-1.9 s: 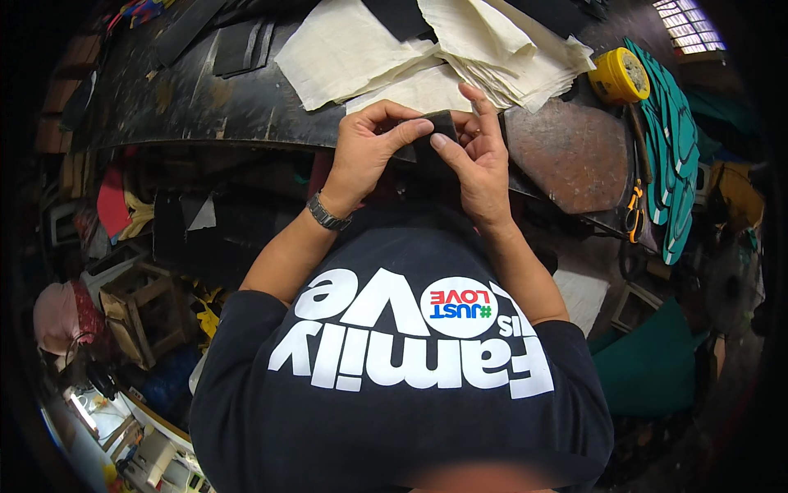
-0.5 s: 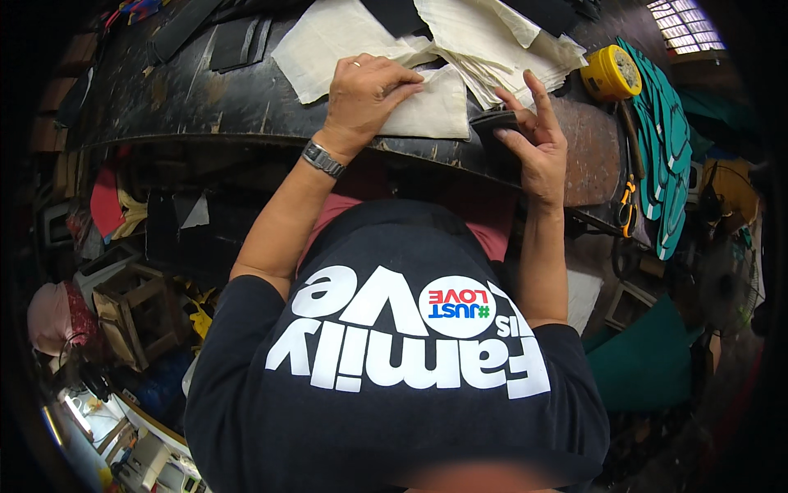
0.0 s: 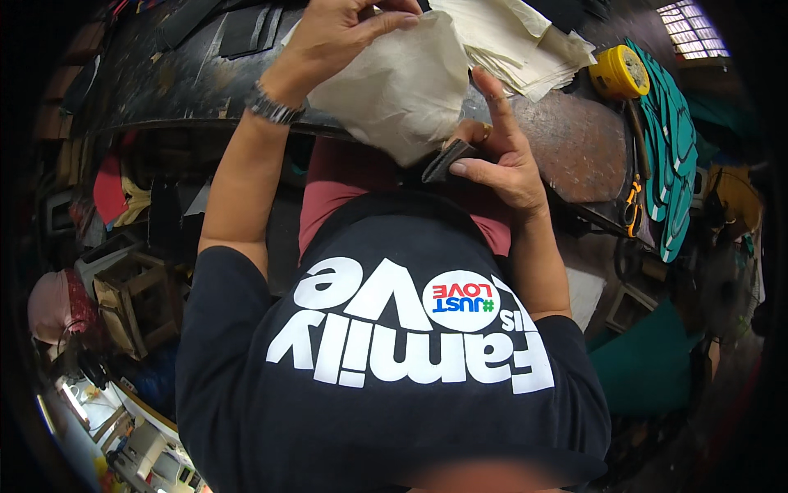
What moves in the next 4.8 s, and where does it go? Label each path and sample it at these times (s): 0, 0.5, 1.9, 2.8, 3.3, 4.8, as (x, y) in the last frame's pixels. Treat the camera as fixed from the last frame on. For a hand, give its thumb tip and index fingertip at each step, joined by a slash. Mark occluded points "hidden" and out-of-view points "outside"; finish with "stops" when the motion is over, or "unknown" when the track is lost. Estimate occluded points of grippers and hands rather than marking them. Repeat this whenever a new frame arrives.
black square fabric piece: (448, 161) (479, 132) (450, 126) (452, 132) (451, 122) (460, 122)
cream cloth panel: (396, 86) (393, 103) (394, 79) (389, 77) (395, 93) (392, 88)
left hand: (404, 26)/(406, 16) (414, 50)/(417, 28) (422, 137)/(437, 119) (425, 136)/(438, 118) (423, 131)/(440, 104) (410, 171)/(438, 143)
right hand: (453, 174)/(469, 77) (486, 145)/(498, 77) (459, 132)/(464, 71) (465, 101)/(482, 46) (454, 125)/(461, 72) (461, 86)/(493, 40)

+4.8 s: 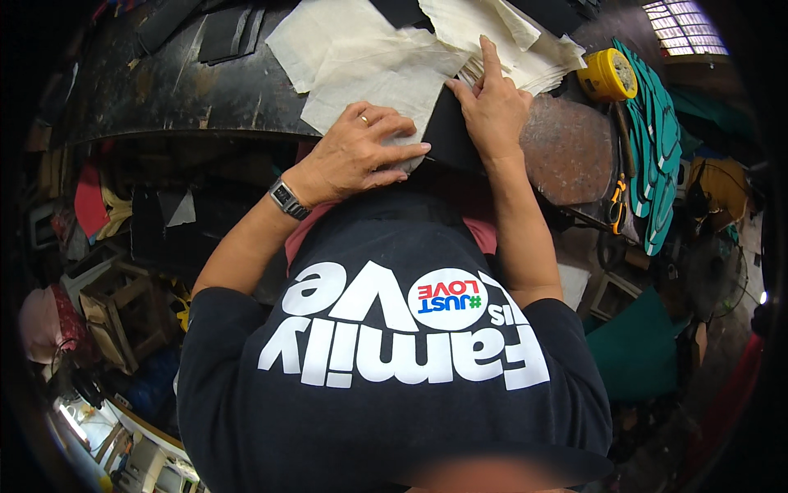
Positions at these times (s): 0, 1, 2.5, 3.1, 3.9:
black square fabric piece: (451, 129) outside outside stops
cream cloth panel: (379, 92) (316, 28) (324, 24) stops
cream cloth panel: hidden hidden (489, 20) (484, 19) (474, 42)
left hand: (399, 177)/(427, 149) (294, 21)/outside (387, 37)/(382, 2) outside outside
right hand: (448, 89)/(482, 43) outside (539, 29)/(557, 1) (528, 46)/(571, 4) (556, 55)/(577, 31)

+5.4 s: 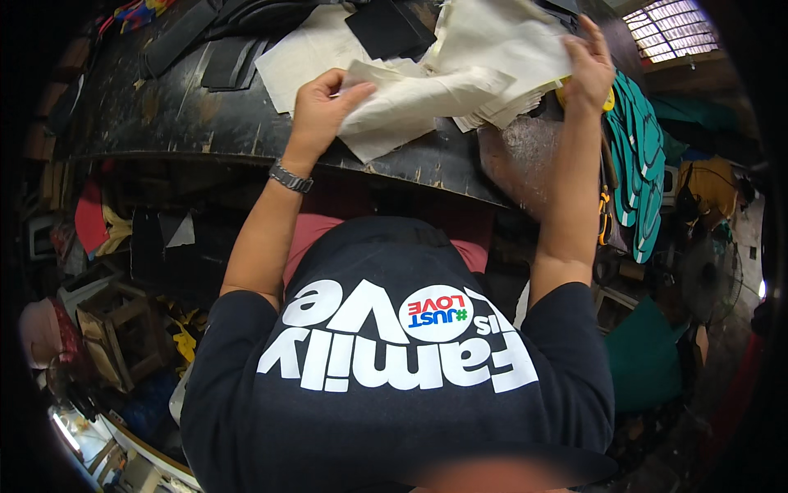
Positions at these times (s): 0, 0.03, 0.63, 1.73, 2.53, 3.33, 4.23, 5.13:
cream cloth panel: (412, 104) (405, 103) (307, 54) (392, 131) (390, 132) (389, 137) (343, 138) (343, 138)
cream cloth panel: (505, 39) (509, 38) (519, 40) outside stops
black square fabric piece: (223, 64) (223, 64) (223, 64) (223, 64) (223, 64) (223, 64) (223, 64) (255, 65)
left hand: (372, 84)/(370, 85) (363, 84)/(364, 84) (319, 81)/(314, 63) (385, 133)/(396, 92) (403, 157)/(405, 112) (402, 161)/(406, 111) (336, 73)/(328, 57) (254, 52)/(247, 52)
right hand: (557, 39)/(571, 18) (572, 35)/(587, 20) (572, 43)/(599, 22) (435, 138)/(446, 96) (433, 139)/(443, 94) (446, 161)/(455, 108) (428, 136)/(432, 89) (284, 88)/(257, 39)

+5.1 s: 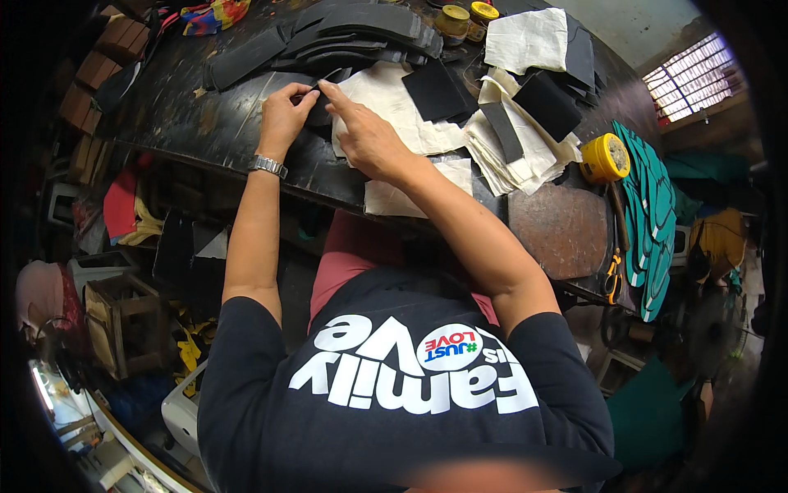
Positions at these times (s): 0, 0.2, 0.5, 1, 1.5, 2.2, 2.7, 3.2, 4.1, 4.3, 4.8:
cream cloth panel: (412, 190) (412, 190) (412, 190) (412, 190) (412, 190) (412, 190) (412, 190) (434, 193) (417, 180) (411, 184) (413, 187)
black square fabric piece: (315, 105) (310, 106) (234, 72) (415, 131) (443, 175) (434, 179) (447, 200) (508, 205) (459, 239) (468, 242) (475, 199)
left hand: (315, 92)/(308, 90) (297, 87)/(294, 88) (240, 89)/(227, 87) (397, 149)/(403, 138) (418, 171)/(429, 161) (418, 176)/(422, 162) (429, 196)/(433, 184) (416, 193)/(411, 165) (417, 124)/(417, 115) (422, 135)/(423, 115) (436, 219)/(442, 176)
right hand: (343, 133)/(326, 82) (332, 128)/(313, 83) (330, 121)/(321, 74) (410, 186)/(379, 162) (443, 182)/(465, 136) (436, 184)/(458, 137) (433, 208)/(449, 142) (500, 208)/(529, 159) (452, 263)/(462, 180) (467, 255)/(477, 184) (477, 202)/(477, 152)

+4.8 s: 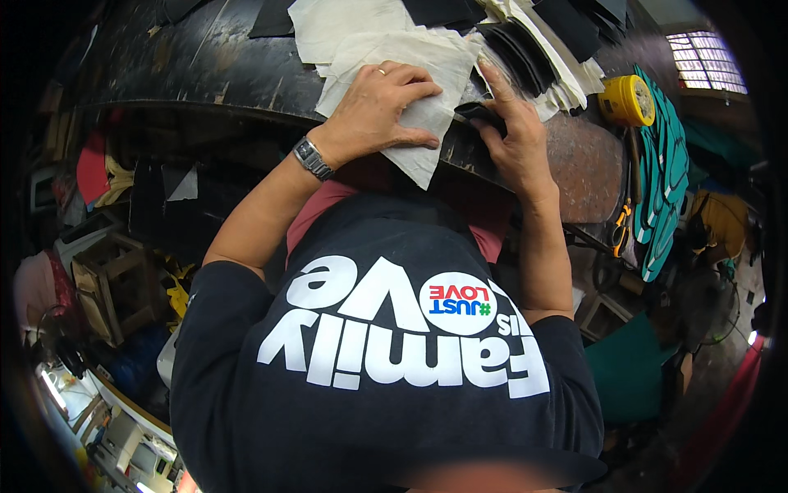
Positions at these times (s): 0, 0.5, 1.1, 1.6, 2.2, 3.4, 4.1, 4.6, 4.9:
cream cloth panel: (400, 99) (397, 101) (398, 96) (394, 89) (388, 89) (397, 87) (382, 90) (346, 12) (354, 8)
black square fabric piece: (480, 118) (471, 122) (470, 125) (465, 125) (461, 123) (463, 135) (456, 132) outside outside
left hand: (429, 140)/(437, 90) (430, 141)/(437, 94) (429, 141)/(444, 111) (428, 145)/(444, 112) (429, 156)/(443, 113) (401, 186)/(435, 149) (412, 189)/(436, 149) (396, 48)/(399, 14) (413, 61)/(415, 14)
right hand: (480, 122)/(484, 63) (473, 122)/(467, 67) (474, 113)/(504, 55) (469, 94)/(495, 43) (457, 124)/(467, 77) (459, 91)/(487, 42) (473, 123)/(477, 72) outside outside

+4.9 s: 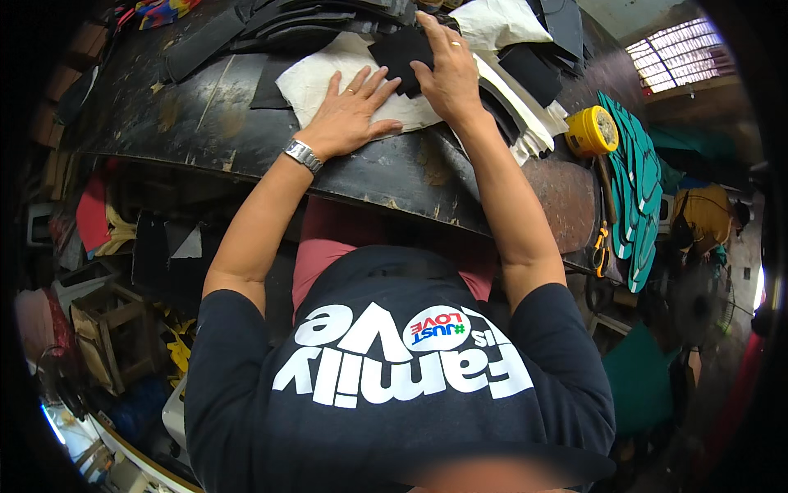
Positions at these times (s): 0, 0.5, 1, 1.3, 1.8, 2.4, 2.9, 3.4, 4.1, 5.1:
cream cloth panel: (499, 22) (499, 22) (499, 22) (496, 19) (468, 49) (388, 170) (382, 172) (411, 173) (416, 174) (423, 172)
left hand: (397, 126)/(395, 79) (277, 63)/(266, 54) (270, 71)/(254, 60) (356, 112)/(356, 96) (397, 129)/(396, 106) (368, 166)/(348, 111) (396, 220)/(415, 206) (411, 175)/(412, 158) (431, 157)/(441, 138) (421, 199)/(442, 149)
right hand: (416, 63)/(421, 16) (462, 167)/(487, 118) (502, 91)/(531, 53) (529, 34)/(555, 11) (523, 75)/(551, 46) (439, 210)/(463, 156) (453, 209)/(457, 150) (438, 196)/(458, 147) (446, 194)/(472, 148) (440, 201)/(471, 144)

